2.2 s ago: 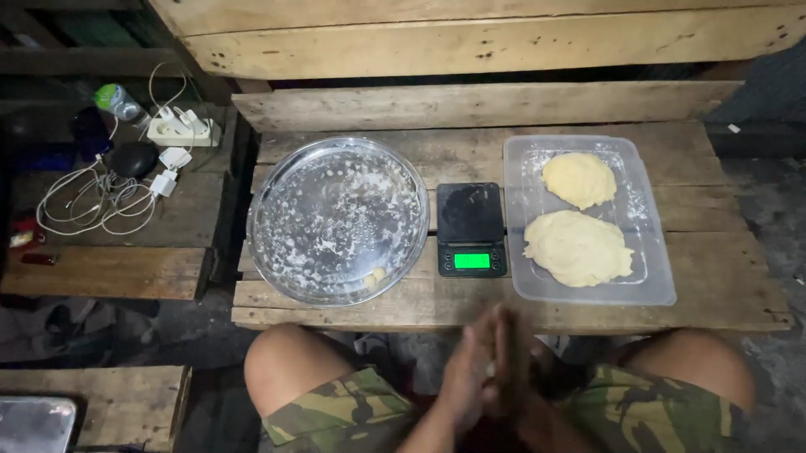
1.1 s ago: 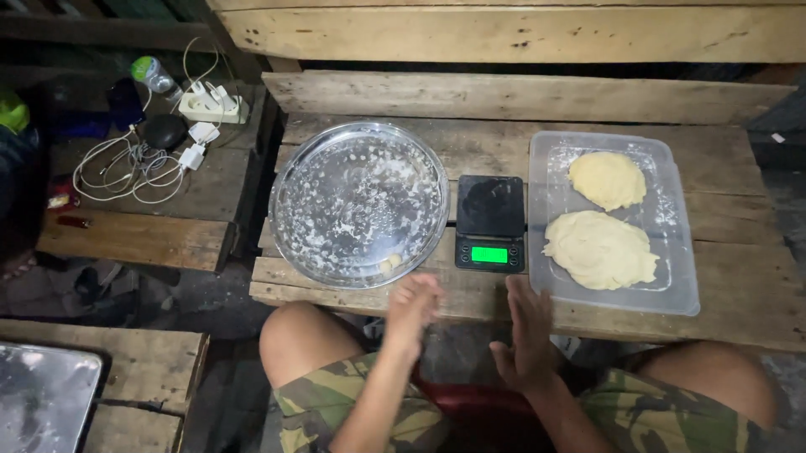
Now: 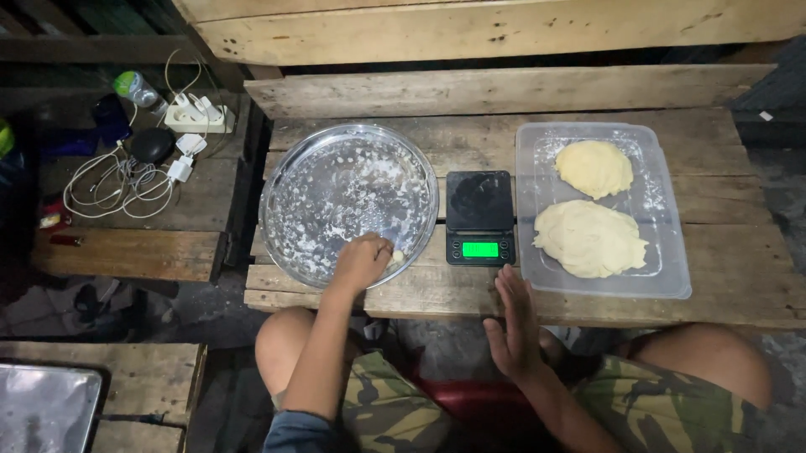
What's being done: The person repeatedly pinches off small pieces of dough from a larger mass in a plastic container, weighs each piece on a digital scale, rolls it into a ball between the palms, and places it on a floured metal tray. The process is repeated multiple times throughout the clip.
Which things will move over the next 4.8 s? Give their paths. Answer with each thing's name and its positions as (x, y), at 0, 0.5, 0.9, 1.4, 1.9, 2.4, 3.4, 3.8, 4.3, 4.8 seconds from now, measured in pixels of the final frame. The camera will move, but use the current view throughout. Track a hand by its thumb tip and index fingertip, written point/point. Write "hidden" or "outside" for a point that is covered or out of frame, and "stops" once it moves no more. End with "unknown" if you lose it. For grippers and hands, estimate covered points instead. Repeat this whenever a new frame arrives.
small dough portion: hidden hidden hidden (636, 261) (648, 258) (646, 260) (526, 312) (502, 308) (501, 309) (503, 299)
left hand: (387, 247)/(392, 253) (413, 249)/(409, 253) (566, 297)/(582, 270) (607, 280)/(626, 238) (627, 286)/(646, 244) (629, 288)/(650, 248) (532, 323)/(542, 304) (505, 307)/(506, 306) (500, 303)/(503, 306) (501, 307)/(492, 269)
right hand: (489, 319)/(499, 282) (557, 291)/(574, 258) (641, 261)/(651, 259) (629, 259)/(642, 254) (638, 254)/(642, 255) (638, 254)/(642, 256) (529, 321)/(527, 290) (503, 322)/(505, 297) (508, 310)/(498, 315) (509, 308)/(511, 291)

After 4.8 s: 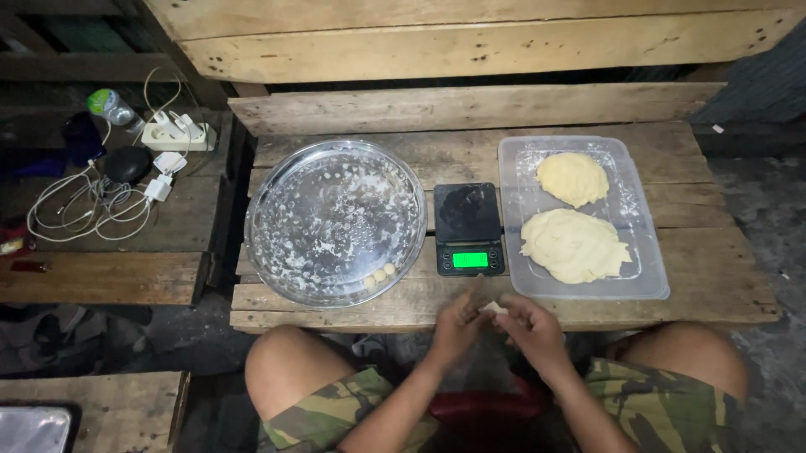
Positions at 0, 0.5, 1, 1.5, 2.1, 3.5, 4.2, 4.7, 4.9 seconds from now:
small dough portion: (494, 308) (498, 261) (464, 229) (464, 229) (464, 229) (486, 316) (481, 320) (457, 304) (467, 280)
tiny dough scrap: hidden hidden hidden hidden hidden hidden hidden (531, 293) (601, 251)
left hand: (493, 315)/(482, 279) (471, 294)/(470, 303) (479, 307)/(479, 301) (480, 307)/(480, 313) (485, 311)/(487, 314) (495, 323)/(494, 327) (492, 322)/(486, 320) (466, 303)/(469, 300) (463, 276)/(470, 278)
right hand: (501, 316)/(501, 300) (507, 261)/(505, 260) (503, 231)/(511, 222) (568, 282)/(566, 269) (514, 260)/(518, 253) (495, 312)/(491, 316) (490, 319)/(484, 309) (535, 294)/(531, 293) (600, 249)/(593, 254)

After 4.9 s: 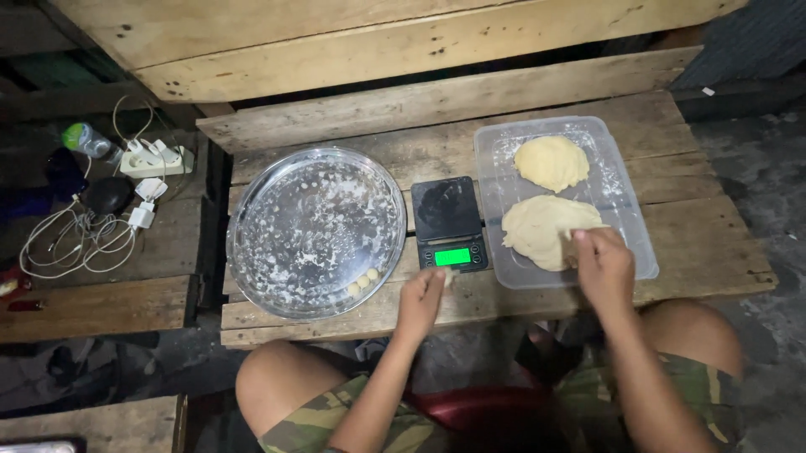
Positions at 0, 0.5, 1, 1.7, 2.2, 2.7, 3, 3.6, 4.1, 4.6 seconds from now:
small dough portion: (447, 278) (460, 219) (454, 224) stops
tiny dough scrap: (578, 235) (580, 224) (578, 227) hidden hidden hidden hidden (462, 301) (480, 267) (512, 253)
left hand: (441, 275)/(449, 275) (448, 220)/(455, 210) (462, 339)/(446, 342) (451, 305)/(440, 334) (455, 310)/(446, 330) (455, 310)/(446, 327) (461, 308)/(461, 313) (467, 303)/(471, 305) (438, 287)/(439, 289) (450, 301)/(450, 305)
right hand: (577, 233)/(571, 239) (574, 229)/(583, 222) (581, 229)/(582, 224) (559, 237)/(567, 224) (560, 239)/(568, 223) (569, 240)/(575, 231) (543, 250)/(546, 249) (464, 298)/(466, 298) (476, 268)/(479, 264) (454, 220)/(452, 223)

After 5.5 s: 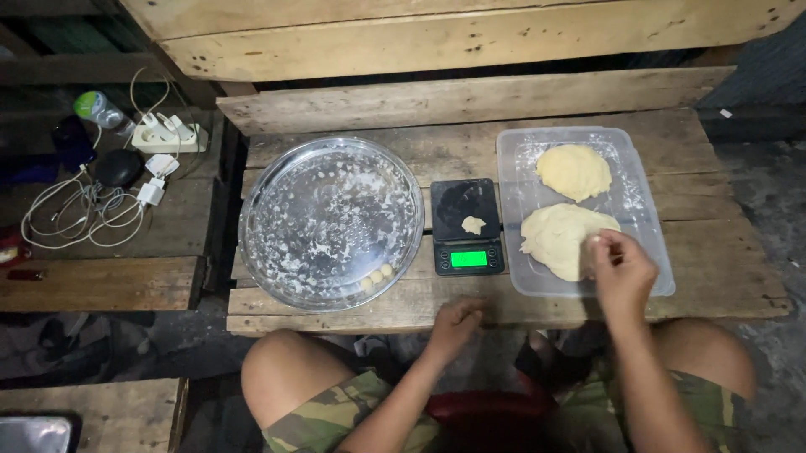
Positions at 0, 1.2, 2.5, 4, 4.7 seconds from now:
tiny dough scrap: (597, 239) (593, 245) (469, 291) (483, 315) hidden
left hand: (476, 312)/(485, 304) (477, 307)/(483, 299) (466, 287)/(473, 299) (484, 314)/(474, 323) (465, 236)/(464, 225)
right hand: (595, 244)/(598, 238) (592, 246)/(598, 240) (470, 295)/(471, 293) (486, 320)/(488, 324) (586, 244)/(602, 240)

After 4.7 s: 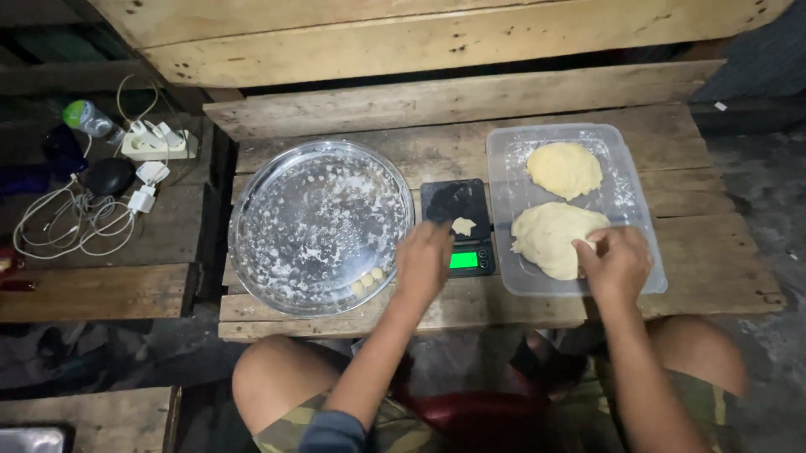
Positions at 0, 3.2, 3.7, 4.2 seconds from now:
left hand: (453, 240)/(453, 229) (480, 339)/(506, 335) (499, 365)/(495, 329) (474, 347)/(487, 337)
right hand: (577, 245)/(592, 241) (494, 377)/(497, 334) (481, 413)/(494, 334) (465, 399)/(471, 338)

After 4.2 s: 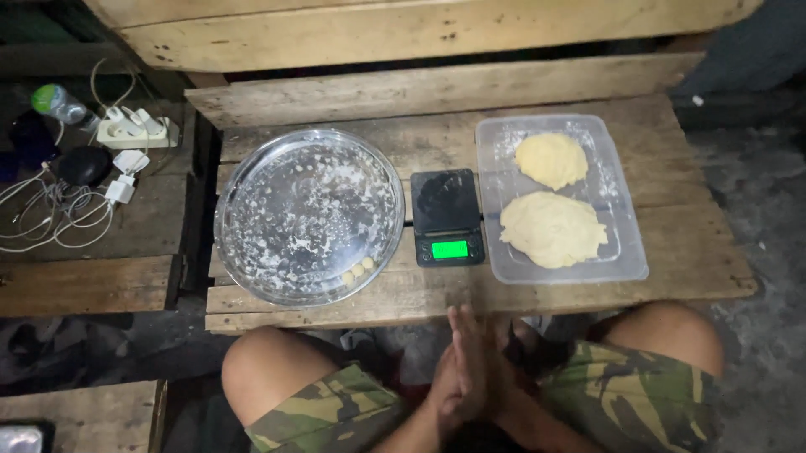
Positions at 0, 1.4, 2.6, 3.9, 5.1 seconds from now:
small dough lump: hidden hidden (603, 230) (665, 223) (479, 293)
left hand: (463, 332)/(476, 321) (328, 290)/(337, 276) (593, 270)/(599, 220) (600, 259)/(597, 211) (477, 293)/(476, 293)
right hand: (456, 381)/(462, 321) (493, 347)/(506, 291) (590, 228)/(598, 224) (653, 235)/(677, 210) (489, 295)/(487, 290)

